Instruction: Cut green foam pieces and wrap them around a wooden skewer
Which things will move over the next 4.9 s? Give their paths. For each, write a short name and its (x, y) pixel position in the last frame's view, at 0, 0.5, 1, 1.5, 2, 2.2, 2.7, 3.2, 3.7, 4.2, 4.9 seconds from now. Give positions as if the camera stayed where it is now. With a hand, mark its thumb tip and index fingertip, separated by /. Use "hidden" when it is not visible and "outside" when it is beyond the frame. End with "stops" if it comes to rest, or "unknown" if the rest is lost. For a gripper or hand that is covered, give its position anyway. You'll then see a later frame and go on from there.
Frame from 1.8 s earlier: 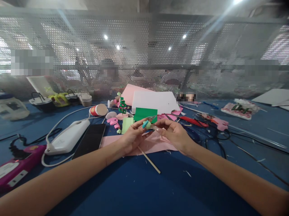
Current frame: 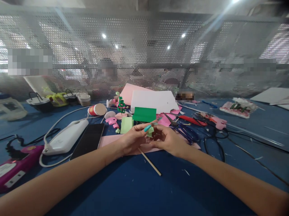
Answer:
left hand: (149, 132)/(153, 125) (151, 130)/(151, 125) (151, 130)/(154, 122) (152, 130)/(154, 124) (151, 127)/(152, 128) (152, 128)/(151, 136) (152, 131)/(150, 140) (150, 130)/(147, 140) (147, 128)/(146, 136) (146, 128)/(145, 137) (147, 129)/(148, 138)
right hand: (148, 145)/(144, 131) (149, 134)/(149, 137) (152, 130)/(152, 136) (151, 134)/(150, 136) (149, 135)/(151, 140) (149, 137)/(151, 141) (153, 144)/(153, 142) (154, 130)/(150, 140) (151, 129)/(151, 137) (151, 131)/(153, 139) (150, 130)/(151, 136)

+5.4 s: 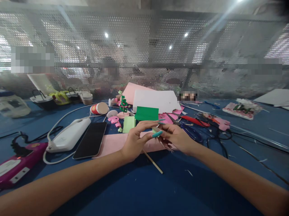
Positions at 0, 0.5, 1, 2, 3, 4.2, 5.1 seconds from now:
left hand: (156, 133)/(160, 124) (157, 135)/(159, 126) (159, 138)/(162, 130) (160, 136)/(165, 130) (158, 134)/(160, 131) (162, 134)/(158, 142) (154, 127)/(151, 135)
right hand: (157, 131)/(158, 137) (158, 126)/(154, 131) (156, 129)/(157, 138) (158, 128)/(155, 132) (158, 129)/(158, 136) (156, 134)/(158, 137) (158, 126)/(160, 135)

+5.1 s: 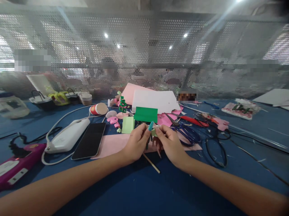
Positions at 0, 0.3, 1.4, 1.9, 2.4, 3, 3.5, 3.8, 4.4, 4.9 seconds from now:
small light green foam piece: (154, 132) (153, 132) (154, 135) (155, 134) (154, 136) (155, 132) (154, 132) (156, 133) (155, 135) (156, 139)
left hand: (151, 128)/(149, 136) (150, 129)/(147, 136) (150, 130)/(147, 138) (149, 130)/(146, 136) (153, 129)/(151, 138) (152, 128)/(149, 136) (151, 129)/(148, 135) (153, 132)/(152, 137) (152, 130)/(149, 138) (156, 132)/(149, 140)
right hand: (155, 127)/(157, 136) (155, 130)/(154, 133) (156, 140)/(157, 138) (155, 138)/(156, 137) (156, 140)/(155, 138) (157, 135)/(153, 133) (155, 141)/(155, 139) (153, 134)/(158, 141) (152, 139)/(155, 135) (154, 147)/(157, 140)

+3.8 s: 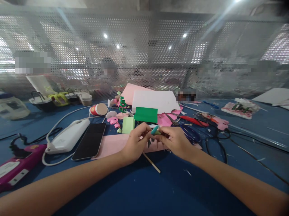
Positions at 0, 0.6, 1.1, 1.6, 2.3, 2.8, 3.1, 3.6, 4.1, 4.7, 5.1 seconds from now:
small light green foam piece: (157, 133) (156, 135) (156, 139) (156, 139) (156, 135) (156, 135) (154, 131) (154, 131) (154, 133) (157, 135) (157, 135)
left hand: (154, 132)/(153, 137) (153, 130)/(150, 138) (156, 132)/(149, 140) (156, 132)/(150, 140) (154, 130)/(149, 138) (153, 128)/(150, 136) (151, 126)/(149, 134) (152, 127)/(149, 135) (153, 129)/(148, 136) (159, 133)/(150, 139) (156, 132)/(150, 138)
right hand: (153, 134)/(159, 141) (152, 139)/(156, 135) (154, 147)/(157, 139) (158, 145)/(158, 141) (157, 138)/(160, 141) (156, 138)/(155, 137) (155, 134)/(156, 134) (157, 134)/(156, 133) (156, 137)/(155, 130) (159, 138)/(156, 138) (159, 137)/(159, 138)

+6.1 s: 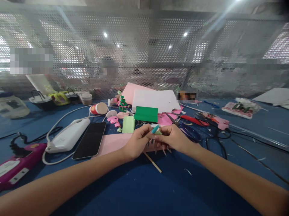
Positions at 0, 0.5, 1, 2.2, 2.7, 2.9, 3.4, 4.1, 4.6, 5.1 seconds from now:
left hand: (156, 134)/(150, 138) (155, 129)/(149, 137) (157, 131)/(152, 138) (155, 129)/(154, 137) (153, 128)/(153, 136) (151, 128)/(150, 136) (150, 127)/(147, 136) (149, 131)/(147, 138) (153, 128)/(152, 137) (154, 132)/(152, 138)
right hand: (151, 139)/(155, 142) (156, 141)/(154, 134) (159, 136)/(160, 139) (160, 138)/(157, 135) (158, 136)/(157, 135) (157, 135)/(156, 134) (155, 137)/(152, 132) (150, 136)/(156, 139) (156, 128)/(157, 136) (156, 130)/(157, 139)

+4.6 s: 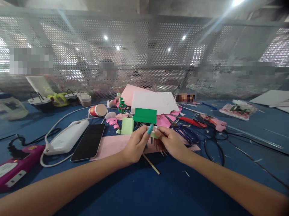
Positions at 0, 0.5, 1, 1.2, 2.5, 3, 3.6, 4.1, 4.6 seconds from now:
small light green foam piece: (154, 134) (154, 136) (157, 133) (161, 129) (158, 137) (156, 137) (159, 136) (158, 134) (157, 136)
left hand: (151, 131)/(150, 139) (151, 134)/(150, 140) (153, 140)/(155, 146) (150, 135)/(151, 142) (154, 136)/(153, 144) (152, 135)/(153, 143) (155, 141)/(157, 145) (153, 132)/(152, 140) (155, 137)/(155, 142)
right hand: (153, 130)/(154, 138) (153, 133)/(155, 141) (156, 128)/(160, 140) (160, 124)/(162, 136) (154, 132)/(157, 144) (153, 133)/(157, 145) (155, 131)/(159, 144) (158, 126)/(160, 137) (153, 132)/(156, 141)

